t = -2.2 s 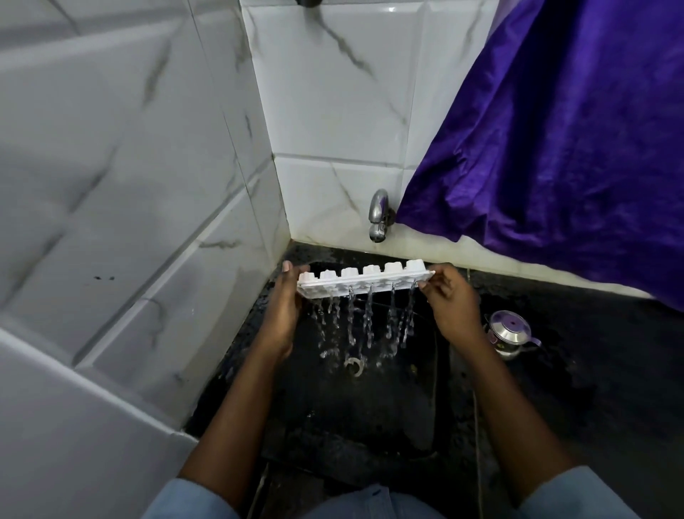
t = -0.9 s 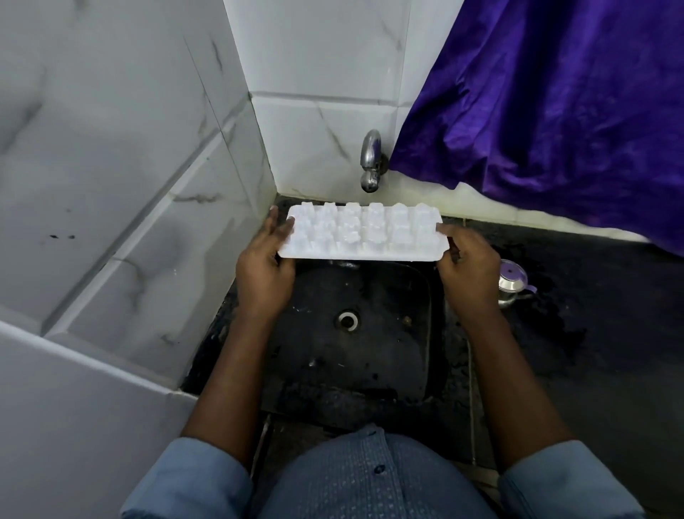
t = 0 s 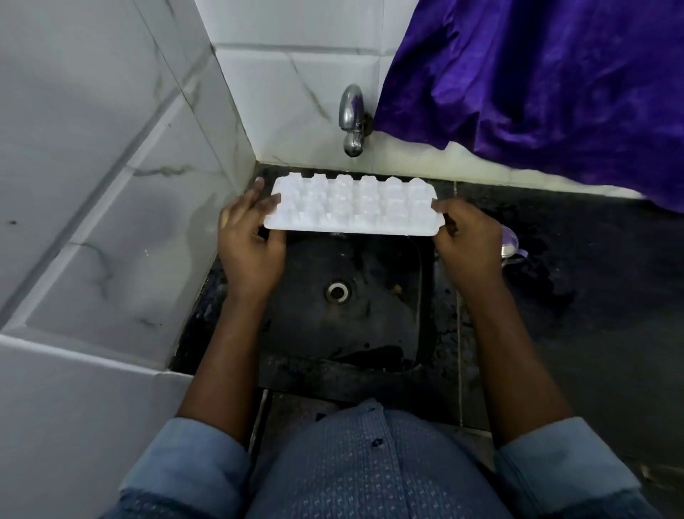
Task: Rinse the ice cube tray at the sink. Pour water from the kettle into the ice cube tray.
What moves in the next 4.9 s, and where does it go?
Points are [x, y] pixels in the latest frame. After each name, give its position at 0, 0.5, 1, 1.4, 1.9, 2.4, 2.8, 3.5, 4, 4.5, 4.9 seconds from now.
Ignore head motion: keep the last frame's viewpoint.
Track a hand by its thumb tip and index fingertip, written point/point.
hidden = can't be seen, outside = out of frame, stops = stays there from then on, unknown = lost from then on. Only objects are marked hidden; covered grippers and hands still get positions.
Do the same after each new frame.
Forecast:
white ice cube tray: [355, 205] [355, 209] [351, 222] [363, 239] [375, 261] [381, 265] [373, 266] [381, 272] [374, 271] [368, 273] [367, 275]
small steel kettle: [510, 245] [510, 245] [510, 245] [510, 245] [510, 245] [502, 239] [520, 221] [527, 207] [516, 210] [518, 204] [520, 202]
left hand: [273, 222]/[278, 202] [281, 224]/[285, 208] [287, 225]/[294, 218] [298, 208]/[317, 215] [309, 224]/[349, 236] [306, 225]/[350, 240] [298, 224]/[346, 237] [304, 225]/[348, 237] [291, 227]/[342, 237] [280, 231]/[334, 240] [281, 232]/[333, 240]
right hand: [440, 220]/[431, 206] [437, 218]/[428, 204] [418, 220]/[423, 232] [440, 224]/[438, 247] [536, 241]/[532, 247] [519, 237]/[512, 257] [532, 217]/[532, 237] [507, 171]/[546, 200] [481, 177]/[531, 191] [486, 162]/[529, 184] [489, 155]/[528, 183]

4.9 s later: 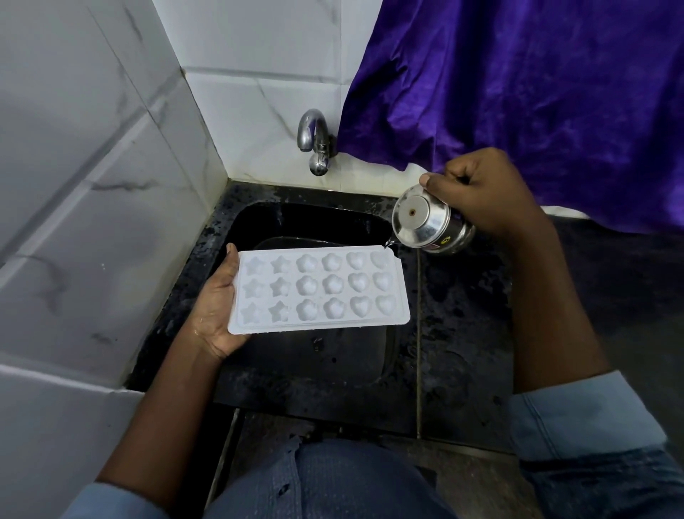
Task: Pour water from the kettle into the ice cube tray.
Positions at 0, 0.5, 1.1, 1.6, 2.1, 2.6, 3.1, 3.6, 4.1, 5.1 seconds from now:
white ice cube tray: [320, 289] [324, 287] [322, 287] [327, 289] [326, 290] [325, 290] [332, 292] [337, 293] [343, 296] [352, 296]
small steel kettle: [432, 219] [412, 214] [402, 206] [393, 207] [379, 208] [379, 209] [366, 203] [355, 210] [351, 214] [329, 211]
left hand: [235, 246]/[287, 255] [237, 245]/[290, 254] [235, 246]/[286, 252] [241, 247]/[291, 255] [242, 248]/[290, 257] [239, 247]/[288, 256] [248, 248]/[298, 259] [249, 248]/[298, 260] [256, 249]/[307, 262] [263, 251]/[317, 268]
right hand: [423, 177]/[458, 203] [408, 168]/[448, 194] [403, 153]/[443, 183] [393, 150]/[434, 181] [380, 152]/[420, 182] [379, 152]/[419, 184] [363, 141]/[401, 176] [354, 146]/[398, 176] [351, 149]/[394, 179] [327, 142]/[372, 174]

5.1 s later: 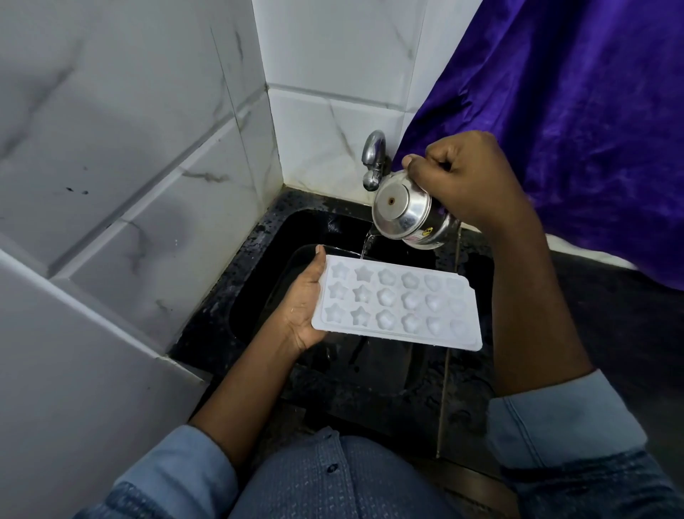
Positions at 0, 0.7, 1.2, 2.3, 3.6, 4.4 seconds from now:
white ice cube tray: [398, 301] [400, 299] [393, 291] [379, 285] [369, 275] [369, 279]
small steel kettle: [413, 210] [397, 205] [384, 218] [402, 213] [418, 214] [418, 218]
left hand: [324, 247]/[368, 270] [324, 245]/[368, 267] [316, 240]/[362, 260] [302, 237]/[346, 256] [292, 231]/[335, 244] [290, 232]/[337, 246]
right hand: [407, 156]/[442, 188] [390, 151]/[426, 182] [375, 166]/[409, 194] [394, 159]/[433, 191] [413, 161]/[451, 189] [414, 165]/[453, 195]

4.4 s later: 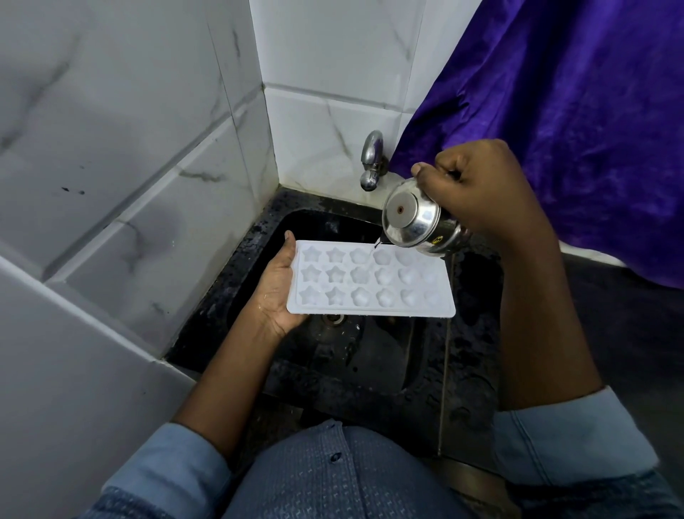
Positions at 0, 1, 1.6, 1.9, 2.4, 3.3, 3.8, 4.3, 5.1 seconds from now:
white ice cube tray: [371, 278] [358, 275] [358, 278] [353, 277] [345, 274] [338, 277] [331, 275] [328, 274] [320, 269]
small steel kettle: [422, 217] [432, 222] [430, 223] [437, 224] [437, 225] [435, 227] [443, 230] [442, 229] [437, 234]
left hand: [291, 232]/[338, 245] [281, 228]/[327, 236] [280, 230]/[327, 240] [277, 231]/[323, 240] [271, 231]/[315, 242] [264, 234]/[310, 247] [257, 231]/[304, 244] [254, 232]/[301, 245] [244, 232]/[292, 245]
right hand: [419, 165]/[457, 194] [428, 170]/[459, 202] [425, 171]/[459, 203] [432, 173]/[466, 204] [428, 178]/[462, 207] [427, 180]/[461, 207] [433, 183]/[470, 211] [431, 183]/[468, 210] [427, 189]/[462, 213]

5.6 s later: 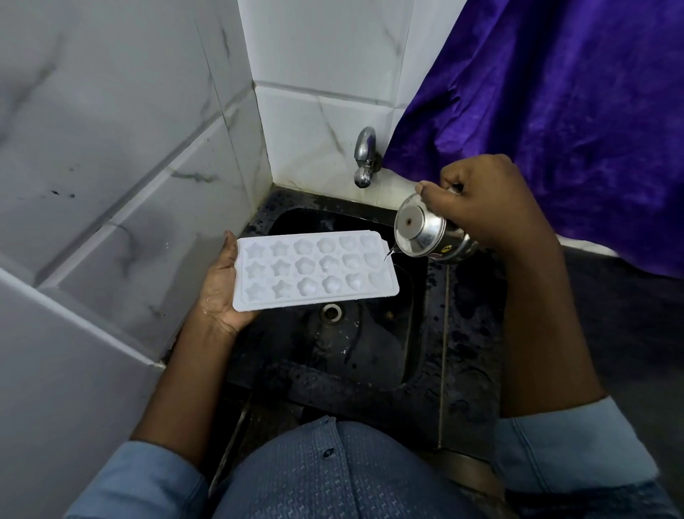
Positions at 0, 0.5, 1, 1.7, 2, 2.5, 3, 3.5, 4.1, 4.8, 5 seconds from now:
white ice cube tray: [316, 270] [319, 272] [323, 272] [324, 275] [324, 276] [335, 275] [333, 276] [336, 274] [345, 274] [350, 273] [353, 272]
small steel kettle: [432, 228] [433, 230] [420, 229] [416, 235] [411, 237] [399, 239] [394, 241] [392, 238] [380, 238] [377, 234] [371, 232]
left hand: [238, 233]/[288, 243] [243, 235]/[292, 245] [247, 233]/[299, 246] [245, 236]/[297, 247] [246, 237]/[294, 247] [258, 236]/[306, 245] [256, 237]/[305, 246] [259, 235]/[308, 245] [268, 234]/[316, 246] [272, 233]/[319, 244] [276, 232]/[324, 243]
right hand: [421, 183]/[455, 206] [421, 183]/[462, 207] [407, 181]/[449, 204] [401, 187]/[443, 211] [397, 191]/[438, 214] [384, 194]/[428, 216] [377, 195]/[426, 214] [376, 193]/[423, 212] [362, 193]/[408, 211] [358, 188]/[404, 207] [351, 186]/[394, 207]

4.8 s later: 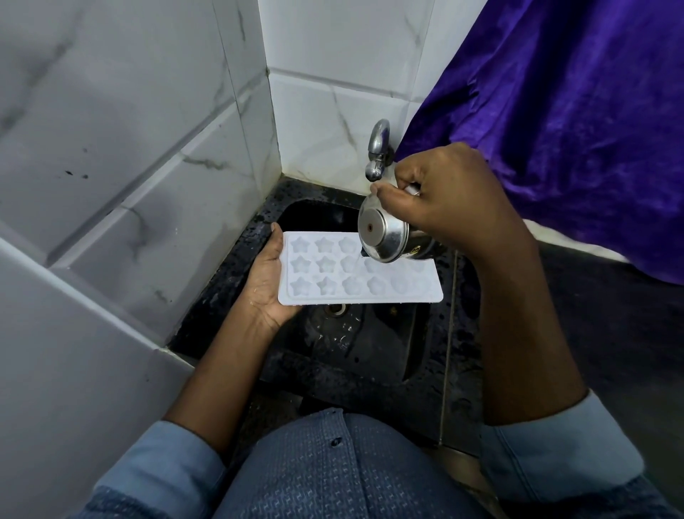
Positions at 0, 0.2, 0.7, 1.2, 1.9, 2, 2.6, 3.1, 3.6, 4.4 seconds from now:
white ice cube tray: [360, 268] [364, 267] [365, 267] [365, 270] [367, 272] [368, 272] [369, 273] [374, 273] [381, 279] [427, 279]
small steel kettle: [394, 229] [388, 227] [377, 223] [373, 224] [348, 224] [345, 223] [345, 224] [361, 225] [473, 232] [497, 255]
left hand: [284, 224]/[330, 237] [288, 223]/[335, 236] [287, 222]/[338, 238] [286, 225]/[335, 239] [294, 228]/[344, 238] [298, 226]/[345, 237] [297, 227]/[344, 235] [297, 227]/[347, 237] [308, 231]/[354, 244] [367, 228]/[409, 247]
right hand: [377, 181]/[423, 203] [370, 179]/[414, 202] [358, 173]/[396, 198] [357, 174]/[393, 196] [331, 174]/[377, 193] [326, 172]/[372, 191] [323, 172]/[369, 191] [344, 171]/[388, 196] [499, 186]/[501, 215] [522, 247]/[511, 259]

